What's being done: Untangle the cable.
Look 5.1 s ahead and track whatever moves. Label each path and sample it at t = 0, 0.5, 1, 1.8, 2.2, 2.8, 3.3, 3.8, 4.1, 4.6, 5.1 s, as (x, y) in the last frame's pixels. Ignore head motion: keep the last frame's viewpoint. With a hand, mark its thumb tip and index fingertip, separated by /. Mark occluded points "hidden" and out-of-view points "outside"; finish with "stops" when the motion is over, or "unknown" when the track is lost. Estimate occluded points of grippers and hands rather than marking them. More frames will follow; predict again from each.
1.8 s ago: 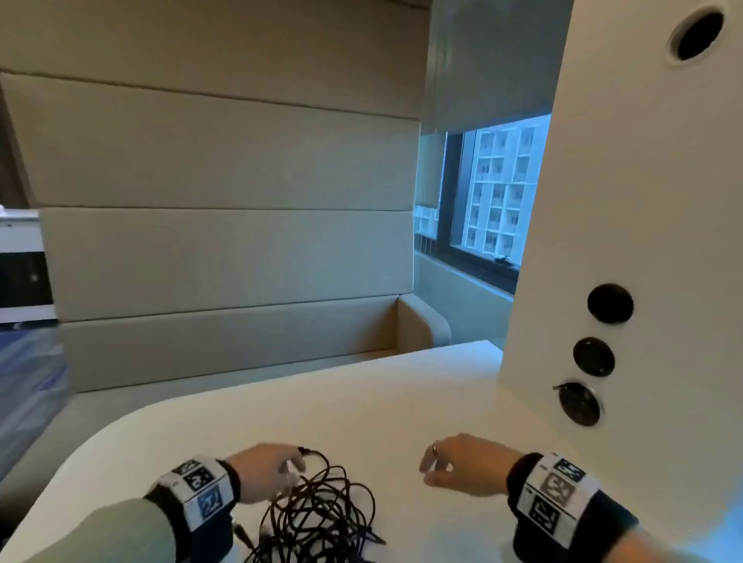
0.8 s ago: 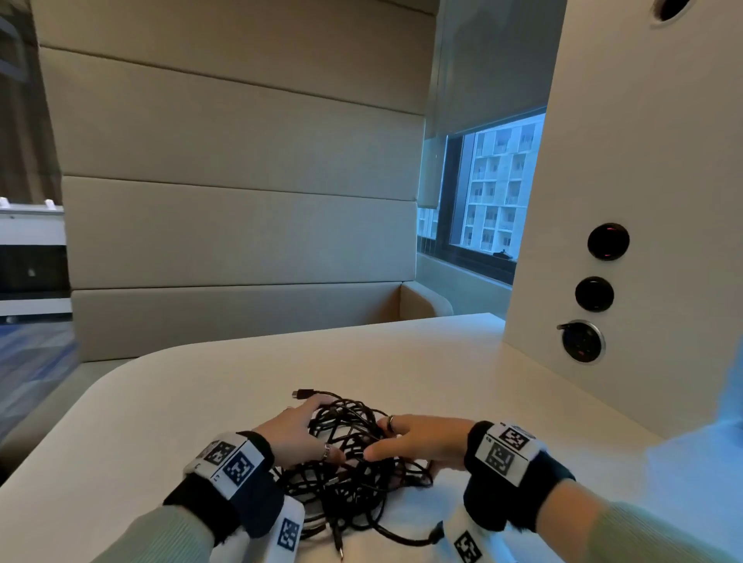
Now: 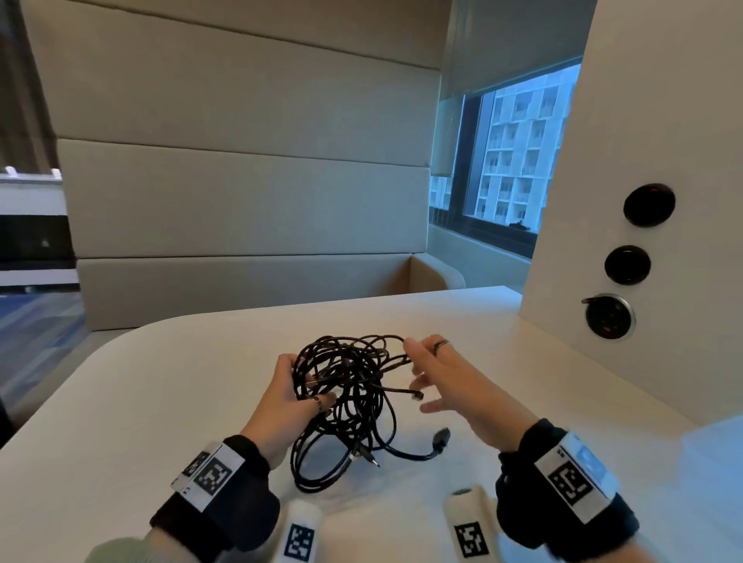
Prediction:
tangled bundle of black cables: (346, 395) (337, 382) (354, 365) (388, 367) (396, 366) (399, 362) (395, 370) (387, 362) (391, 366) (368, 386) (355, 381)
thick black HDMI cable: (406, 455) (413, 440) (421, 424) hidden hidden hidden hidden hidden hidden hidden (341, 300)
left hand: (332, 393)/(317, 369) (330, 381)/(313, 362) (345, 364)/(331, 350) (372, 365)/(383, 345) (390, 357)/(396, 342) (385, 356)/(389, 353) (365, 339)/(382, 343) (362, 333)/(367, 329) (371, 345)/(367, 322) (376, 352)/(362, 326) (340, 320)/(348, 320)
right hand: (404, 337)/(406, 359) (375, 405)/(387, 401) (385, 391)/(388, 400) (428, 347)/(428, 356) (440, 351)/(431, 347) (423, 340)/(421, 342) (432, 354)/(418, 349) (430, 347)/(418, 342) (436, 347)/(420, 339) (418, 326)/(409, 306) (432, 340)/(414, 317)

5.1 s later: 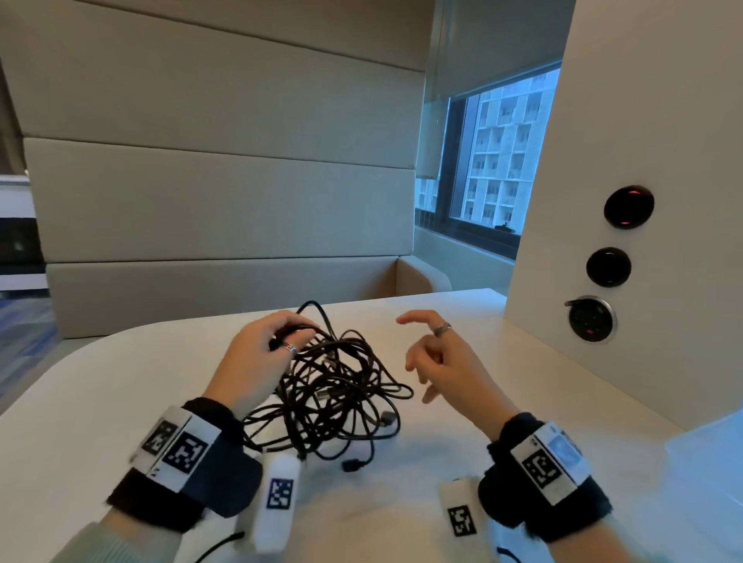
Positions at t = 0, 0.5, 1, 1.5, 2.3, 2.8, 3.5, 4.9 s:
tangled bundle of black cables: (334, 389) (339, 421) (357, 386) (372, 412) (361, 387) (363, 402) (358, 406) (329, 370)
thick black HDMI cable: (313, 306) (323, 328) (364, 287) (384, 298) (442, 260) (439, 338) (457, 305) (433, 392)
left hand: (314, 326)/(322, 327) (299, 308)/(307, 316) (324, 339)/(294, 360) (368, 379)/(371, 357) (348, 379)/(331, 362) (343, 375)/(328, 359) (319, 392)/(323, 356) (297, 337)/(297, 309)
right hand: (410, 346)/(392, 323) (345, 360)/(340, 382) (378, 319)/(371, 331) (371, 326)/(359, 338) (444, 290)/(427, 301) (386, 336)/(376, 348) (419, 281)/(408, 290) (391, 316)/(382, 325)

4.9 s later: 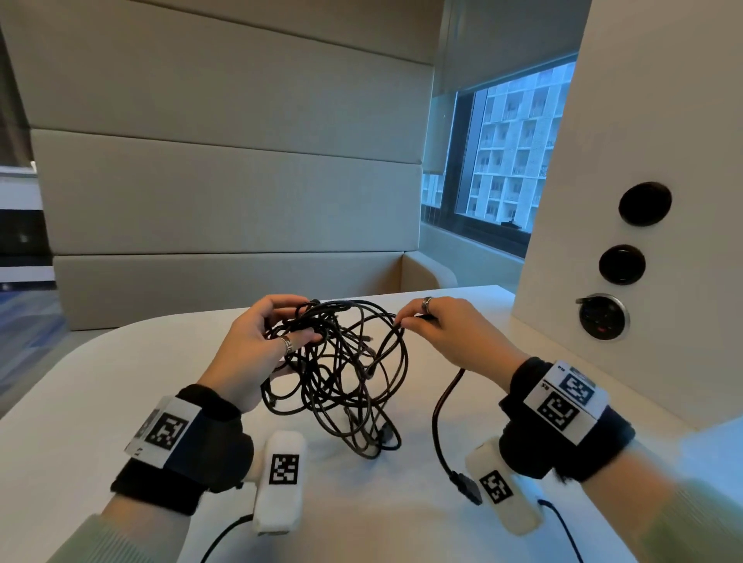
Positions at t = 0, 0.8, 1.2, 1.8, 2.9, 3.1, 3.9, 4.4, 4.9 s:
tangled bundle of black cables: (342, 366) (374, 341) (379, 343) (344, 327) (384, 358) (337, 337) (360, 387) (347, 384) (351, 400)
thick black HDMI cable: (447, 389) (475, 318) (464, 315) (393, 376) (410, 280) (400, 279) (381, 310) (374, 318) (363, 290)
left hand: (311, 332)/(311, 304) (353, 281)/(361, 252) (343, 279)/(376, 267) (288, 269)/(317, 249) (399, 273)/(364, 282) (419, 340)/(395, 325) (340, 314)/(335, 324) (318, 304)/(319, 312) (329, 303)/(333, 301)
right hand: (405, 312)/(395, 321) (403, 285)/(402, 295) (390, 292)/(387, 302) (350, 302)/(349, 300) (351, 231)/(368, 253) (354, 229)/(357, 251) (370, 310)/(346, 313) (358, 358)/(358, 339) (359, 290)/(366, 314)

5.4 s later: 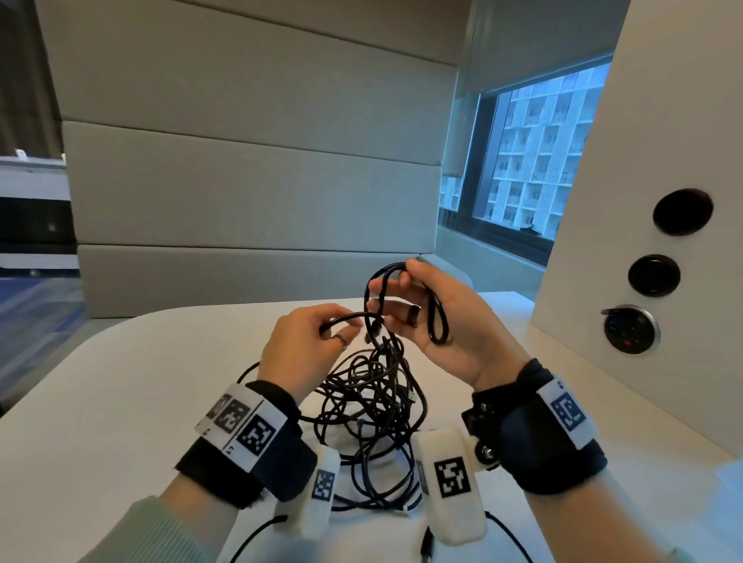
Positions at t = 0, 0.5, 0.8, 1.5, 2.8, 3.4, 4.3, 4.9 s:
tangled bundle of black cables: (369, 409) (377, 408) (355, 404) (348, 421) (372, 400) (357, 392) (351, 391) (338, 396)
thick black HDMI cable: (424, 296) (426, 295) (417, 315) (396, 496) (392, 325) (390, 334) (413, 342) (435, 327)
left hand: (363, 324)/(366, 325) (374, 337)/(380, 332) (354, 332)/(357, 330) (357, 388)/(348, 395) (375, 356)/(380, 347) (349, 326)/(354, 310) (329, 311)/(337, 331) (334, 320)/(336, 318)
right hand: (406, 262)/(406, 284) (412, 258)/(410, 282) (411, 288)/(414, 313) (345, 420)/(374, 436) (396, 312)/(397, 328) (382, 335)/(390, 338) (408, 301)/(415, 334) (438, 282)/(463, 311)

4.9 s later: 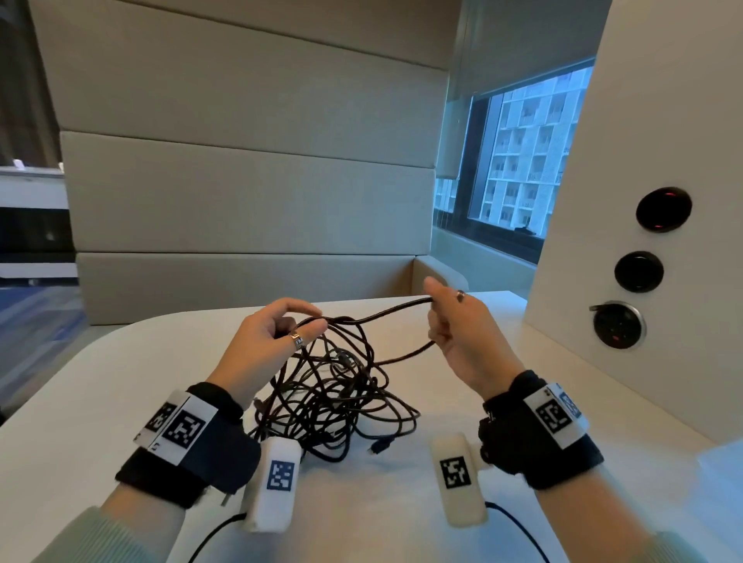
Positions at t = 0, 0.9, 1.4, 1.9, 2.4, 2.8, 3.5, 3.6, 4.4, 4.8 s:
tangled bundle of black cables: (331, 392) (331, 392) (324, 395) (326, 383) (326, 396) (341, 343) (323, 370) (335, 374) (353, 376) (356, 348)
thick black HDMI cable: (424, 325) (439, 369) (460, 343) (437, 371) (409, 412) (475, 351) (501, 335) (503, 337) (500, 373) (435, 372)
left hand: (326, 320)/(328, 318) (321, 289)/(326, 318) (312, 312)/(298, 337) (307, 299)/(296, 318) (312, 309)/(283, 321) (275, 348)/(249, 354) (276, 386)/(250, 394) (316, 360)/(295, 361) (346, 406)/(343, 358) (351, 348)/(340, 340)
right hand: (426, 281)/(450, 309) (389, 323)/(421, 345) (472, 288)/(500, 300) (429, 336)/(430, 341) (359, 370)/(359, 372) (442, 290)/(442, 298) (528, 284)/(523, 288) (507, 283)/(504, 289) (357, 371)/(363, 374) (388, 283)/(388, 300)

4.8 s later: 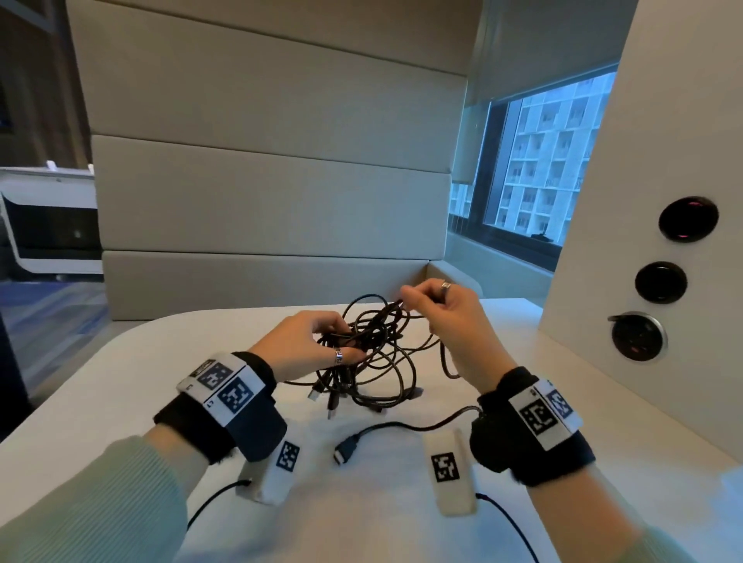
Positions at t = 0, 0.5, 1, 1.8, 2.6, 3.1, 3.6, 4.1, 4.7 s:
tangled bundle of black cables: (369, 351) (345, 361) (339, 338) (366, 343) (335, 357) (340, 366) (330, 379) (329, 381) (333, 384)
thick black HDMI cable: (447, 377) (480, 361) (529, 410) (538, 438) (542, 447) (581, 441) (513, 404) (541, 410) (550, 408)
left hand: (364, 351)/(354, 342) (345, 359)/(336, 357) (324, 357)/(332, 332) (315, 332)/(307, 308) (321, 345)/(323, 342) (347, 331)/(333, 339) (317, 336)/(314, 351) (323, 344)/(318, 350) (329, 351)/(324, 354)
right hand: (403, 288)/(402, 305) (472, 267)/(476, 293) (362, 372)/(378, 382) (413, 317)/(404, 322) (419, 305)/(408, 314) (376, 324)/(371, 341) (435, 276)/(439, 296) (478, 460)/(482, 437) (541, 446)/(526, 429)

